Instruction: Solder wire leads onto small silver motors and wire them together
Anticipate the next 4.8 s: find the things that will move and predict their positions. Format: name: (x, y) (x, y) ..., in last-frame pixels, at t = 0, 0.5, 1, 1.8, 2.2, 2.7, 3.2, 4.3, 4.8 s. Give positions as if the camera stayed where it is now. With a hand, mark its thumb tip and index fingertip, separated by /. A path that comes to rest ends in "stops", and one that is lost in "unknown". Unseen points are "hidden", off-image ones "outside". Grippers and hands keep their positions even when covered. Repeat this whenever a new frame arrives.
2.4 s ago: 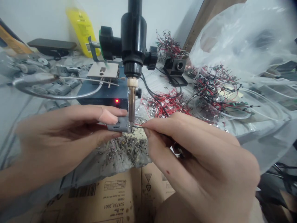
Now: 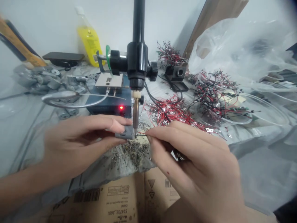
small silver motor: (124, 132) (124, 135) (125, 138) (126, 139) (125, 140) (113, 187) hidden hidden hidden
red and black wire leads: (142, 134) (141, 136) (140, 138) (140, 140) (139, 141) (148, 202) hidden hidden hidden
left hand: (121, 133)/(123, 132) (122, 139)/(125, 133) (122, 142)/(123, 134) (121, 142)/(124, 137) (118, 140)/(123, 135) (102, 182)/(103, 186) unknown
right hand: (155, 138)/(146, 146) (154, 138)/(145, 144) (154, 137)/(146, 145) (156, 137)/(147, 146) (155, 138)/(146, 147) (165, 206)/(151, 200) unknown

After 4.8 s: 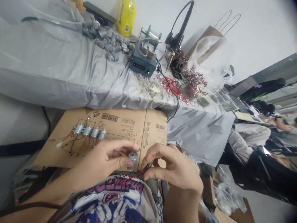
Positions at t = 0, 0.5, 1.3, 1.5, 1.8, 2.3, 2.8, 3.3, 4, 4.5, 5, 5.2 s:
small silver motor: (133, 160) (133, 157) (133, 155) (133, 154) (133, 152) (133, 152) (130, 155) (129, 156) (129, 157) (128, 157) (126, 153) (120, 151)
red and black wire leads: (135, 174) (134, 169) (135, 169) (136, 166) (135, 164) (134, 162) (133, 162) (132, 167) (131, 169) (131, 168) (128, 165) (122, 164)
left hand: (135, 159)/(138, 151) (137, 157)/(135, 150) (135, 157)/(135, 149) (135, 156)/(135, 150) (134, 156)/(134, 146) (134, 156)/(136, 148) (131, 159)/(132, 152) (128, 155)/(128, 150) (127, 152)/(127, 148) (127, 152)/(126, 146) (126, 152)/(125, 146) (121, 155)/(121, 144)
right hand: (141, 179)/(144, 165) (142, 158)/(141, 150) (141, 157)/(138, 154) (141, 156)/(138, 151) (140, 156)/(136, 153) (138, 156)/(137, 152) (138, 156)/(135, 156) (136, 153)/(133, 152) (138, 156)/(135, 154) (138, 154)/(132, 153) (131, 156)/(129, 152) (125, 154)/(124, 149)

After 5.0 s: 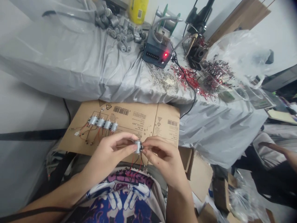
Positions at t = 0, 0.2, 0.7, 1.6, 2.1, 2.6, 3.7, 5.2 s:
small silver motor: (138, 147) (132, 145) (120, 133) (120, 134) (127, 141) (129, 144) (128, 139) (125, 133)
red and black wire leads: (140, 159) (134, 157) (118, 144) (116, 146) (119, 157) (123, 159) (125, 154) (119, 148)
left hand: (138, 146)/(137, 140) (133, 148)/(133, 138) (118, 135)/(121, 126) (117, 138)/(121, 124) (125, 145)/(127, 132) (127, 146)/(132, 137) (122, 141)/(124, 134) (120, 143)/(121, 133)
right hand: (143, 150)/(141, 147) (137, 148)/(136, 143) (127, 138)/(125, 129) (124, 139)/(123, 129) (127, 141)/(127, 137) (130, 147)/(127, 141) (126, 145)/(128, 135) (124, 140)/(127, 131)

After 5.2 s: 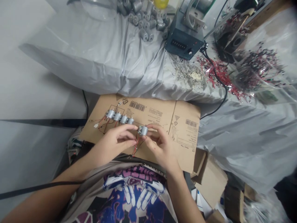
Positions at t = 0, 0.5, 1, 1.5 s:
small silver motor: (143, 131) (140, 130) (139, 126) (137, 124)
red and black wire leads: (137, 146) (133, 143) (131, 140) (131, 137)
left hand: (138, 140)/(138, 130) (134, 139)/(135, 130) (125, 130)/(129, 125) (124, 129)/(129, 123)
right hand: (142, 137)/(145, 129) (139, 135)/(140, 127) (138, 131)/(139, 125) (137, 129)/(136, 123)

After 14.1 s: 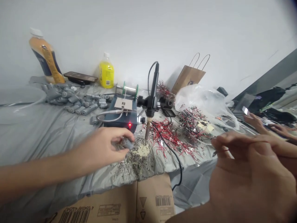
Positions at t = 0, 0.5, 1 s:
small silver motor: (127, 144) (132, 143) (137, 145)
thin wire lead: (220, 152) (175, 138) (167, 141)
left hand: (127, 151)/(131, 144) (130, 147)/(134, 140) (134, 151)/(143, 141)
right hand: (247, 141)/(255, 143) (180, 142)/(176, 138) (171, 144)/(170, 141)

